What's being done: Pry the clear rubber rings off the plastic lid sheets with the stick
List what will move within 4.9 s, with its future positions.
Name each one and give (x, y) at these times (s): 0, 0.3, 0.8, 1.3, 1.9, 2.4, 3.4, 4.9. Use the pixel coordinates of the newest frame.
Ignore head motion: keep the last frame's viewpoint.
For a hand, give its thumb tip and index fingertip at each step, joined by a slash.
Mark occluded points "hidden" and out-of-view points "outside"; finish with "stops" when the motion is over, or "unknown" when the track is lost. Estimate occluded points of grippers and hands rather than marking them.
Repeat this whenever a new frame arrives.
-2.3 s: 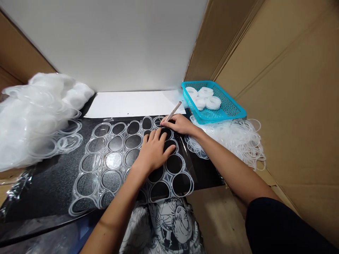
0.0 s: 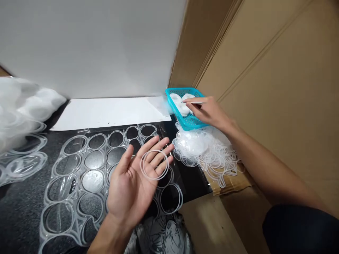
white flat stick: (195, 103) (192, 112) (194, 110) (194, 125) (195, 169) (198, 210) (207, 93) (206, 111)
thin clear rubber rings: (155, 164) (152, 170) (150, 170) (154, 170) (173, 179) (166, 182) (201, 95) hidden
left hand: (135, 145)/(155, 136) (121, 148)/(149, 136) (128, 153)/(147, 143) (137, 153)/(151, 145) (151, 157)/(172, 152) (137, 161)/(165, 151) (174, 180)/(175, 165) (170, 187)/(177, 179)
right hand: (187, 105)/(183, 106) (185, 113)/(188, 114) (184, 114)/(189, 113) unknown

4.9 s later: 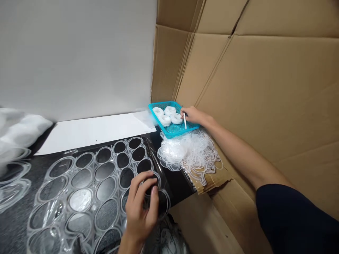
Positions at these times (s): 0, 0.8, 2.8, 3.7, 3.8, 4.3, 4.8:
white flat stick: (185, 120) (167, 223) (168, 155) (210, 134) (209, 137) (191, 148) (175, 174)
clear sheet with open round holes: (101, 194) (109, 189) (166, 165) (189, 147) (190, 147) (185, 148) hidden
left hand: (154, 191)/(158, 182) outside (166, 140)/(164, 136) (192, 137)/(188, 130) (190, 140)/(186, 132) (184, 143)/(182, 135) (111, 149)/(115, 145)
right hand: (182, 118)/(183, 117) (165, 215)/(158, 215) (167, 147)/(161, 141) (212, 130)/(202, 128) (210, 133)/(201, 129) (193, 146)/(192, 138) unknown

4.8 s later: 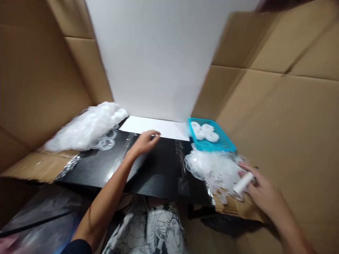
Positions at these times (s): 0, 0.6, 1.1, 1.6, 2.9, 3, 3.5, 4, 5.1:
white flat stick: (196, 178) (152, 200) (93, 119) (107, 80) (156, 28) (158, 59) (165, 83) (186, 125) (168, 129)
clear sheet of ringed lids: hidden hidden (91, 123) (95, 100) (153, 80) (160, 101) (157, 122) (153, 117) (154, 156)
left hand: (158, 138)/(160, 137) (95, 146)/(99, 148) (84, 117)/(88, 117) (73, 110)/(74, 106) (91, 108)/(90, 104) (88, 106)/(88, 105) (140, 119)/(141, 124) (124, 105)/(129, 107) (147, 121)/(145, 119)

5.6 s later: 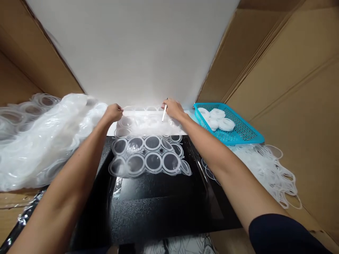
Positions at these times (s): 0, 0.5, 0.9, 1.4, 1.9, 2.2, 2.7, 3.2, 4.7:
white flat stick: (164, 111) (186, 184) (208, 202) (222, 205) (222, 186) (217, 180) (218, 188) (223, 197) (213, 171)
clear sheet of ringed lids: (149, 143) (147, 147) (155, 151) (153, 161) stops
left hand: (124, 113)/(124, 112) (120, 152)/(113, 150) (118, 173)/(116, 178) (123, 197)/(119, 184) (191, 215)/(193, 199) (192, 216)/(197, 200) (192, 215)/(196, 199) (184, 206)/(184, 188) (202, 216)/(197, 194)
right hand: (162, 106)/(162, 105) (174, 171)/(175, 165) (189, 178)/(187, 179) (201, 187)/(189, 175) (196, 190)/(191, 185) (197, 191)/(198, 192) (198, 195)/(196, 197) (200, 182)/(190, 172) (196, 182)/(194, 180)

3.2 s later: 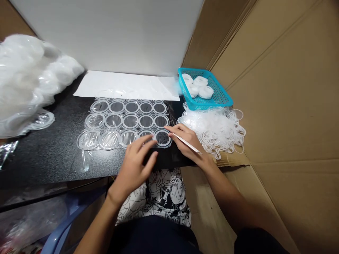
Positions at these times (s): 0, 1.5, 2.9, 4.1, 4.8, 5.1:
white flat stick: (185, 143) (182, 125) (174, 106) (186, 110) (177, 118) (181, 117)
left hand: (152, 150)/(155, 139) (167, 157)/(167, 145) (168, 157)/(169, 145) (170, 153)/(168, 137) (168, 154)/(168, 142) (167, 155)/(168, 142)
right hand: (168, 133)/(161, 127) (166, 135)/(165, 134) (164, 103)/(160, 104) (165, 115)/(163, 116) (163, 127)/(160, 126) (163, 122)/(159, 122)

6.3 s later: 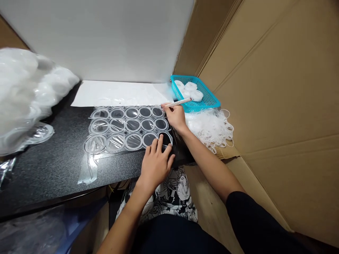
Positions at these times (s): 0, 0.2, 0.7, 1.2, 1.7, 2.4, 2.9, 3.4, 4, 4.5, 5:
white flat stick: (177, 103) (198, 100) (206, 159) (166, 132) (167, 134) (154, 114) (147, 136) (147, 136) (146, 132) (158, 141) (149, 138)
clear round plastic disc: (165, 108) (174, 110) hidden hidden hidden hidden hidden hidden hidden hidden hidden
left hand: (172, 154)/(170, 145) (170, 155)/(169, 146) (150, 159)/(152, 152) (152, 164)/(154, 154) (153, 163)/(154, 153) (155, 163)/(155, 154) (136, 165)/(136, 154) stops
right hand: (161, 105)/(159, 108) (177, 105)/(176, 107) (184, 153)/(179, 152) (153, 142)/(153, 145) (154, 143)/(153, 146) (152, 111)/(146, 108) (134, 146)/(129, 148) (134, 145)/(130, 148) (133, 141)/(127, 142) (136, 142)/(131, 143) (135, 147)/(130, 149)

